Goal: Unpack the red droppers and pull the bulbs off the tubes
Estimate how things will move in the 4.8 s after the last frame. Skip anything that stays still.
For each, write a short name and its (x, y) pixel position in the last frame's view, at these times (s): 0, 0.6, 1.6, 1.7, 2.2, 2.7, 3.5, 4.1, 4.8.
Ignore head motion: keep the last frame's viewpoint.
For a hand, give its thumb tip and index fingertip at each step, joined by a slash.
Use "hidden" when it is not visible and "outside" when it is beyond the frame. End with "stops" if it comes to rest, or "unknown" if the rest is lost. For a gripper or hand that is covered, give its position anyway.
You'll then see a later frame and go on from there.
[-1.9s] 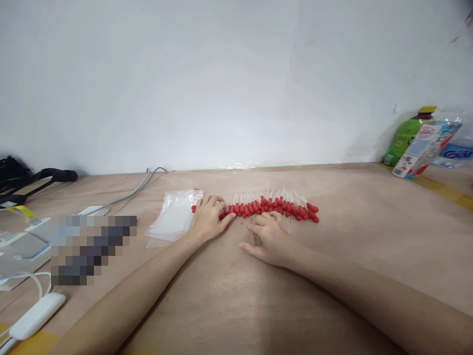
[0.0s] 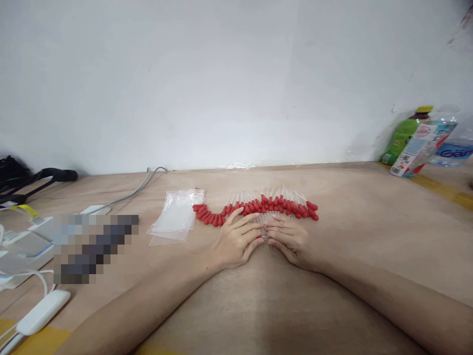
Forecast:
red rubber dropper bulb: (260, 240) (258, 240) (195, 204) stops
clear dropper tube: (267, 240) (268, 240) (252, 225) (251, 229) (248, 233) (248, 233) (248, 233) hidden hidden
red rubber dropper bulb: hidden hidden (225, 211) (225, 211) (225, 211) (226, 209) (238, 199) (251, 229) (258, 236)
clear dropper tube: hidden hidden (229, 199) (229, 199) (229, 199) (230, 198) (245, 185) (265, 230) (264, 236)
left hand: (262, 239)/(265, 237) (255, 238)/(257, 240) (201, 202)/(195, 204) (201, 203)/(195, 205) (196, 197)/(192, 201) (238, 206)/(231, 208) (236, 203)/(234, 206) (246, 232)/(244, 231) (258, 238)/(263, 230)
right hand: (271, 241)/(263, 239) (283, 241)/(270, 237) (259, 226)/(259, 231) (257, 228)/(258, 234) (250, 240)/(253, 226) (284, 247)/(284, 218) (285, 228)/(283, 211) (270, 232)/(264, 225) (267, 238)/(260, 233)

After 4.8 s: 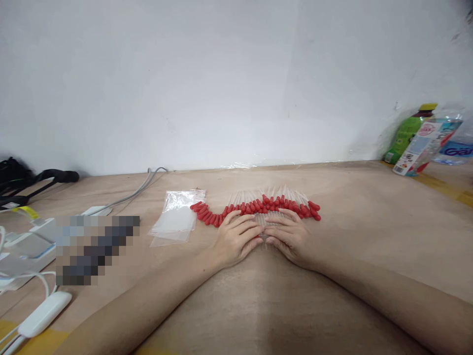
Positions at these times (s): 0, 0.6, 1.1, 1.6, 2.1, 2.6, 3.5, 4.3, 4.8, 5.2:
red rubber dropper bulb: (259, 237) (259, 239) (246, 233) (207, 197) (203, 209) hidden hidden hidden hidden hidden
clear dropper tube: (266, 237) (265, 239) (275, 230) (275, 217) (282, 216) (285, 232) hidden hidden hidden hidden
red rubber dropper bulb: hidden hidden hidden (225, 211) (225, 211) (223, 213) (232, 198) (255, 229) (259, 234) (261, 237)
clear dropper tube: hidden hidden hidden hidden hidden (228, 200) (240, 182) (272, 231) (267, 235) (267, 238)
left hand: (260, 239)/(264, 231) (259, 240)/(261, 240) (249, 236)/(252, 238) (207, 200)/(210, 193) (218, 209)/(210, 211) (232, 214)/(228, 212) (226, 203)/(225, 205) (254, 236)/(255, 218) (260, 237)/(263, 231) (263, 240)/(262, 239)
right hand: (269, 239)/(261, 234) (274, 241)/(266, 240) (287, 237)/(275, 233) (285, 224)/(276, 217) (291, 220)/(284, 219) (289, 225)/(288, 225) (298, 214)/(293, 206) (278, 234)/(274, 233) (271, 239)/(264, 232) (274, 241)/(264, 239)

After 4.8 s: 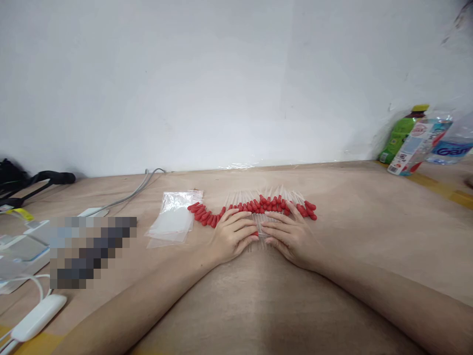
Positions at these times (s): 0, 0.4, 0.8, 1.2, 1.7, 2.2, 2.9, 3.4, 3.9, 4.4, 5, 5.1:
red rubber dropper bulb: (256, 234) (258, 237) (256, 241) (239, 232) (198, 199) (193, 204) hidden hidden hidden hidden hidden hidden
clear dropper tube: (264, 235) (263, 238) (264, 241) (275, 230) (279, 218) (278, 227) hidden hidden hidden hidden hidden hidden
red rubber dropper bulb: hidden hidden hidden hidden (230, 210) (230, 210) (228, 209) (230, 201) (252, 233) (255, 235) (256, 239) (256, 239)
clear dropper tube: hidden hidden hidden hidden hidden hidden (232, 197) (239, 189) (269, 233) (263, 235) (263, 239) (263, 240)
left hand: (257, 237)/(260, 231) (260, 240)/(259, 239) (258, 243)/(257, 242) (243, 231)/(244, 231) (200, 200)/(198, 197) (204, 202)/(200, 204) (228, 213)/(225, 212) (225, 205)/(225, 205) (242, 235)/(245, 232) (260, 239)/(261, 234) (259, 240)/(259, 239) (259, 241)/(258, 240)
right hand: (267, 239)/(260, 232) (270, 241)/(261, 239) (275, 244)/(265, 241) (286, 238)/(274, 232) (288, 222)/(280, 218) (280, 226)/(276, 223) (276, 229)/(275, 221) (284, 220)/(279, 209) (275, 235)/(268, 225) (271, 238)/(266, 236) (271, 243)/(263, 240) (272, 243)/(265, 242)

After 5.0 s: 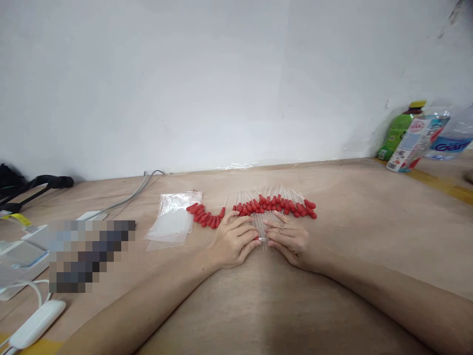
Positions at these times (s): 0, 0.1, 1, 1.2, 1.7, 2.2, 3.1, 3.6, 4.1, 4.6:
red rubber dropper bulb: (256, 239) (256, 239) (216, 198) (200, 195) (199, 207) hidden hidden hidden hidden hidden
clear dropper tube: (263, 239) (263, 240) (269, 218) (260, 218) (250, 231) (246, 235) hidden hidden hidden hidden
red rubber dropper bulb: hidden hidden (234, 210) (234, 210) (234, 210) (234, 210) (238, 210) (251, 221) (255, 224) (259, 227)
clear dropper tube: hidden hidden hidden hidden hidden hidden (258, 203) (267, 222) (267, 225) (265, 228)
left hand: (259, 240)/(259, 239) (259, 241)/(258, 240) (215, 203)/(220, 197) (202, 198)/(200, 191) (205, 210)/(200, 208) (219, 210)/(215, 209) (238, 214)/(236, 215) (250, 224)/(248, 222) (258, 232)/(260, 219) (260, 231)/(264, 221)
right hand: (272, 243)/(263, 240) (273, 243)/(265, 241) (280, 227)/(270, 218) (268, 222)/(260, 220) (254, 231)/(258, 234) (246, 239)/(251, 228) (286, 223)/(283, 202) (272, 230)/(268, 223) (272, 227)/(267, 225) (269, 232)/(260, 226)

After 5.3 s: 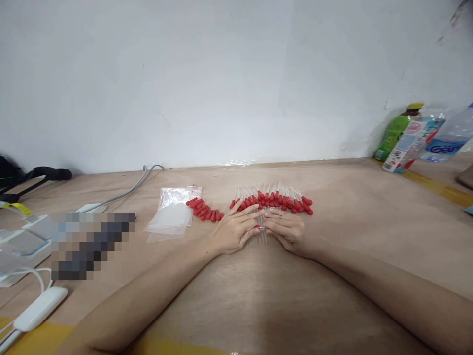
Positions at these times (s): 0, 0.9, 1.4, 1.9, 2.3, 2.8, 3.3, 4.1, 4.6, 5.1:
red rubber dropper bulb: (258, 228) (232, 201) (206, 199) hidden hidden hidden hidden hidden hidden hidden
clear dropper tube: (263, 228) (273, 203) (274, 217) hidden hidden hidden hidden hidden hidden hidden
red rubber dropper bulb: hidden hidden (232, 205) (232, 205) (232, 203) (238, 202) (248, 215) (256, 220) (257, 225) (256, 226)
clear dropper tube: hidden hidden hidden hidden hidden (256, 191) (267, 213) (263, 221) (263, 225) (262, 226)
left hand: (258, 230)/(259, 230) (232, 205)/(238, 199) (212, 199)/(208, 199) (231, 205)/(226, 205) (232, 201)/(229, 207) (240, 205)/(237, 207) (245, 218)/(243, 217) (257, 222)/(259, 218) (258, 224)/(258, 224) (257, 227)/(258, 227)
right hand: (271, 231)/(261, 228) (283, 211)/(274, 205) (276, 218)/(273, 218) (265, 232)/(268, 218) (277, 220)/(273, 222) (276, 217)/(270, 202) (274, 220)/(275, 197) (267, 225)/(259, 214) (269, 226)/(261, 225) (272, 229)/(262, 225)

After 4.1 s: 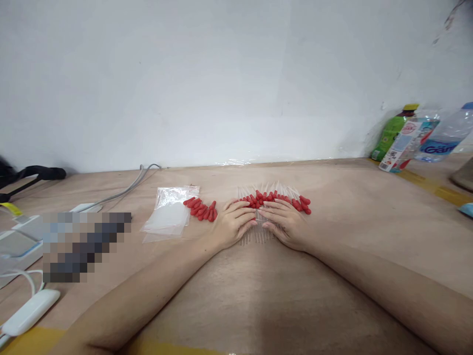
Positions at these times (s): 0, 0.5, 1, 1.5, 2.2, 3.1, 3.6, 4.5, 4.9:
red rubber dropper bulb: (254, 220) (255, 224) (254, 226) (253, 228) (203, 197) hidden hidden hidden hidden
clear dropper tube: (261, 221) (261, 224) (260, 226) (262, 227) (265, 208) hidden hidden hidden hidden
red rubber dropper bulb: hidden hidden hidden hidden (236, 203) (235, 203) (234, 202) (248, 216) (253, 219)
left hand: (255, 222)/(257, 218) (256, 224)/(256, 224) (255, 227)/(256, 227) (251, 227)/(252, 229) (209, 197)/(206, 196) (237, 202)/(233, 204) (237, 200)/(233, 204) (241, 219)/(245, 219) (257, 224)/(258, 216)
right hand: (265, 225)/(257, 214) (267, 225)/(259, 224) (270, 228)/(260, 225) (278, 230)/(264, 226) (273, 213)/(267, 212) (250, 241)/(256, 220) (259, 255)/(255, 228) (267, 222)/(262, 210) (268, 221)/(260, 216)

